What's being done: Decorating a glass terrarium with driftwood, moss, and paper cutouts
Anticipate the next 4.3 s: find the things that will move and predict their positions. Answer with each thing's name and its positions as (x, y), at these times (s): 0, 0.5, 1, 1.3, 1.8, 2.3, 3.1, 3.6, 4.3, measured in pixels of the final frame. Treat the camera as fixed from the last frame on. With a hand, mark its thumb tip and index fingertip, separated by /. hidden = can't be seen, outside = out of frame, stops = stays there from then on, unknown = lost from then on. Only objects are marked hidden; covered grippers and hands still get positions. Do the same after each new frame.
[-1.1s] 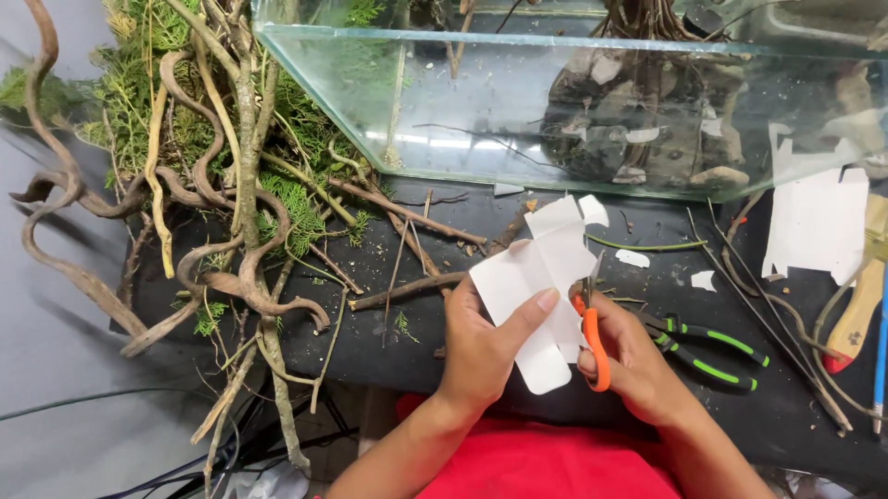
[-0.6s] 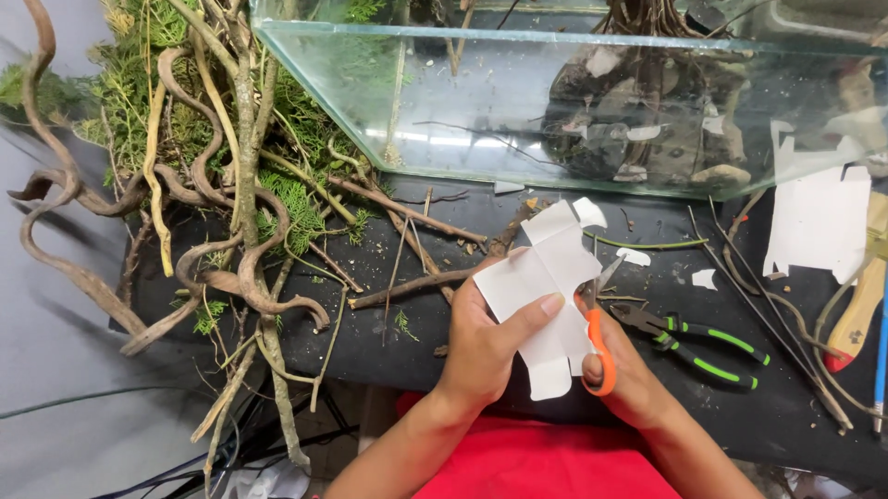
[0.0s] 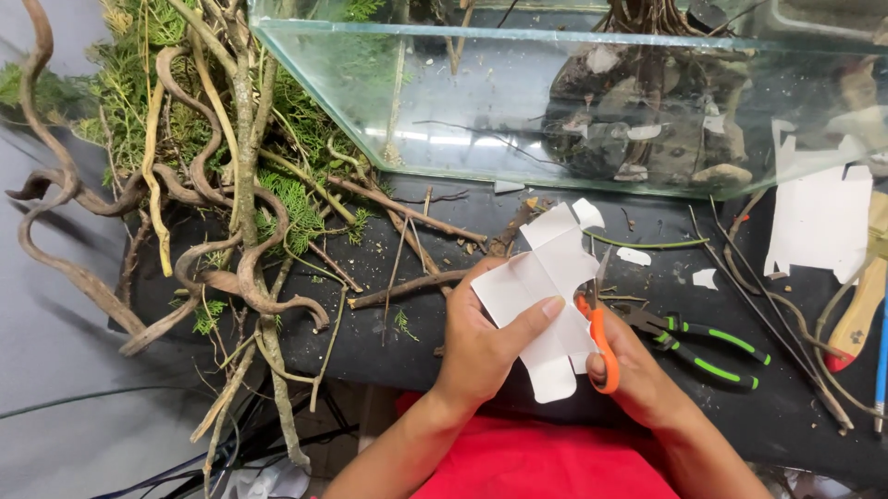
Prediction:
white flattened cardboard box: (544, 290) (538, 290) (533, 293) (525, 289) (528, 286) (531, 286) (485, 248) (498, 246) (531, 258)
orange-handled scissors: (597, 319) (590, 317) (590, 319) (585, 319) (607, 320) (608, 314) (632, 280) (636, 266) (642, 276)
left hand: (555, 303)/(530, 278) (547, 303)/(523, 274) (543, 305)/(524, 268) (532, 300)/(523, 254) (536, 295)/(533, 249) (539, 295)/(536, 248) (491, 249)/(487, 221) (503, 248)/(509, 215) (536, 266)/(536, 247)
right hand: (592, 357)/(564, 340) (584, 356)/(566, 342) (579, 357)/(569, 350) (581, 358)/(581, 358) (616, 365)/(590, 345) (612, 359)/(589, 342) (650, 308)/(658, 287) (663, 290)/(678, 275) (626, 245)/(626, 172)

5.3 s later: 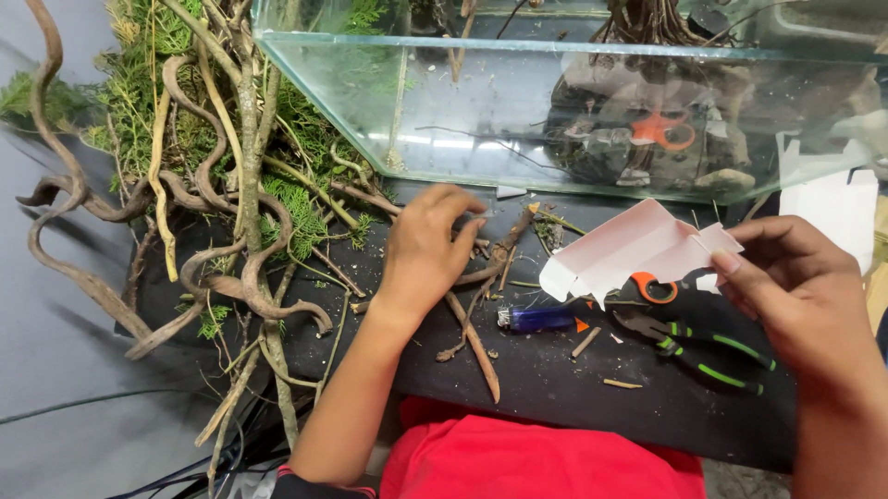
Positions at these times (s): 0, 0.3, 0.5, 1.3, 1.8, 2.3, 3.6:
white flattened cardboard box: (631, 252) (628, 256) (621, 258) (615, 257) (592, 255) (594, 228) (567, 248)
left hand: (481, 218)/(483, 209) (475, 214)/(475, 202) (479, 211)/(478, 199) (476, 216)/(485, 204) (475, 213)/(486, 205) (512, 253)/(510, 197) (465, 263)/(439, 313)
right hand: (719, 259)/(730, 242) (712, 265)/(724, 246) (706, 266)/(716, 249) (699, 266)/(709, 252) (679, 263)/(680, 248) (675, 254)/(687, 240) (643, 311)/(649, 296)

